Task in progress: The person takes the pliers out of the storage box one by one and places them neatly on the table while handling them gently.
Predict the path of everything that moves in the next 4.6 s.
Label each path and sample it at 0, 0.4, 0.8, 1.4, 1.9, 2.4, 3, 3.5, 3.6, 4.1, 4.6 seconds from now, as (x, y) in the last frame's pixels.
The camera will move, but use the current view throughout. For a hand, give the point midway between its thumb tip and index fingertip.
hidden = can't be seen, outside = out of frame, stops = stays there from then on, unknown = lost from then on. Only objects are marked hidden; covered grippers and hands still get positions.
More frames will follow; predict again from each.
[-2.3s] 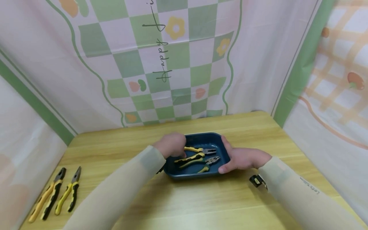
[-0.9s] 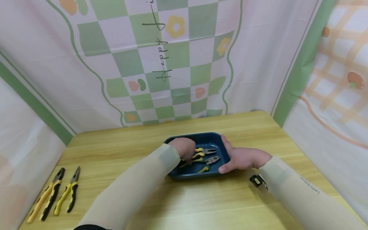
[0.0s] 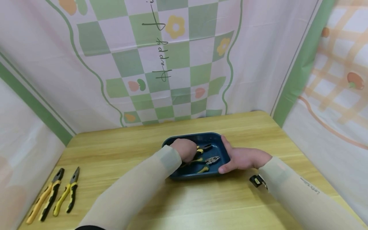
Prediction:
yellow and black pliers: (200, 150) (194, 148) (188, 146) (185, 135) (169, 130) (141, 143) (131, 159) (131, 161) (131, 161) (134, 165) (135, 166)
left hand: (195, 160) (192, 153) (192, 149) (187, 137) (170, 132) (144, 145) (134, 160) (134, 163) (135, 165) (142, 175) (142, 176)

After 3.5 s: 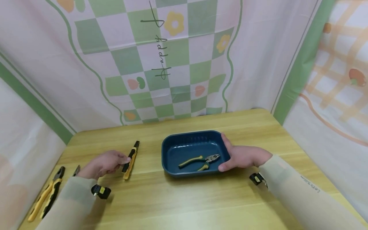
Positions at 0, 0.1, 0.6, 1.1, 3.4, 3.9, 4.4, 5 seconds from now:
yellow and black pliers: (131, 159) (131, 160) (134, 163) (134, 164) hidden hidden hidden (94, 177)
left hand: (134, 162) (135, 163) (142, 173) (142, 174) unknown

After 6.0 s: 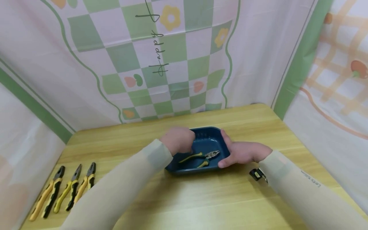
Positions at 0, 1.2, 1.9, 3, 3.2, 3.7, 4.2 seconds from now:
green and yellow pliers: (201, 158) (199, 158) (198, 157) (183, 129) (174, 124) (151, 129) (146, 149)
left hand: (197, 150) (199, 152) (200, 151) (182, 134) (175, 130) (153, 136) (147, 151)

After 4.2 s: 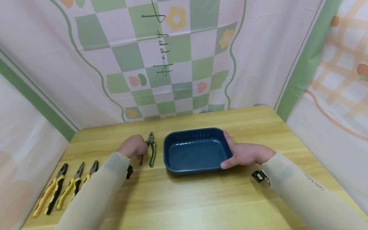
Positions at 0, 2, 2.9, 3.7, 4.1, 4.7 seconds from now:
green and yellow pliers: (149, 149) (119, 173) (111, 176) stops
dark blue storage box: (198, 150) (198, 150) (197, 152) (194, 162) (192, 167) hidden
left hand: (150, 151) (129, 179) (121, 183) stops
right hand: (231, 147) (231, 148) (231, 149) (229, 158) (227, 162) unknown

